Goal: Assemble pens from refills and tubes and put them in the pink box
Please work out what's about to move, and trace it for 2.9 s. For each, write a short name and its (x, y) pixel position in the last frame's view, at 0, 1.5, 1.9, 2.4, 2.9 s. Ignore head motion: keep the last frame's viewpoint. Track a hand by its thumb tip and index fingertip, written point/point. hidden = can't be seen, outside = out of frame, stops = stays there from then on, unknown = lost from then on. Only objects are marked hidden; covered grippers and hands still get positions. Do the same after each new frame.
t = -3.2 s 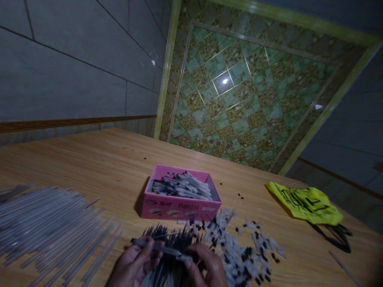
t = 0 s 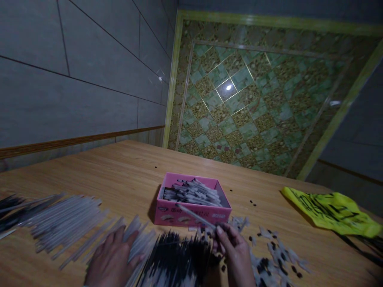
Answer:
translucent pen tube: (197, 217) (194, 193) hidden hidden hidden
translucent pen tube: hidden hidden (145, 236) (174, 258) (172, 262)
right hand: (217, 220)/(216, 219) (202, 199)/(201, 201) (216, 267)/(210, 260) outside (212, 283)/(207, 277)

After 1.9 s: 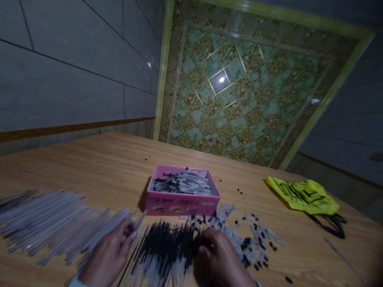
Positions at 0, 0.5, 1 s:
translucent pen tube: (135, 227) (164, 245) (162, 249)
left hand: (134, 233)/(137, 231) (172, 249)/(165, 241) (169, 249)/(162, 243)
right hand: (205, 250)/(199, 244) (205, 283)/(198, 281) (201, 263)/(196, 259)

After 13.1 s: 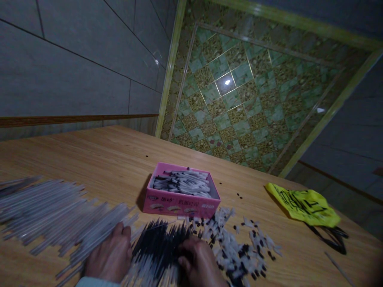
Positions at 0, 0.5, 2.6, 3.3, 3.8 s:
translucent pen tube: hidden hidden (162, 248) (154, 244) (156, 244)
left hand: (124, 241)/(128, 239) (125, 243)/(131, 240) (157, 250)/(153, 241) (154, 247)/(152, 237) (160, 246)/(151, 240)
right hand: (187, 262)/(177, 254) (152, 279)/(158, 275) unknown

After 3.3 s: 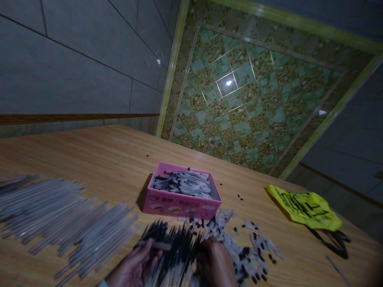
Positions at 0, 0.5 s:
right hand: (207, 255)/(201, 256) (190, 252)/(189, 248)

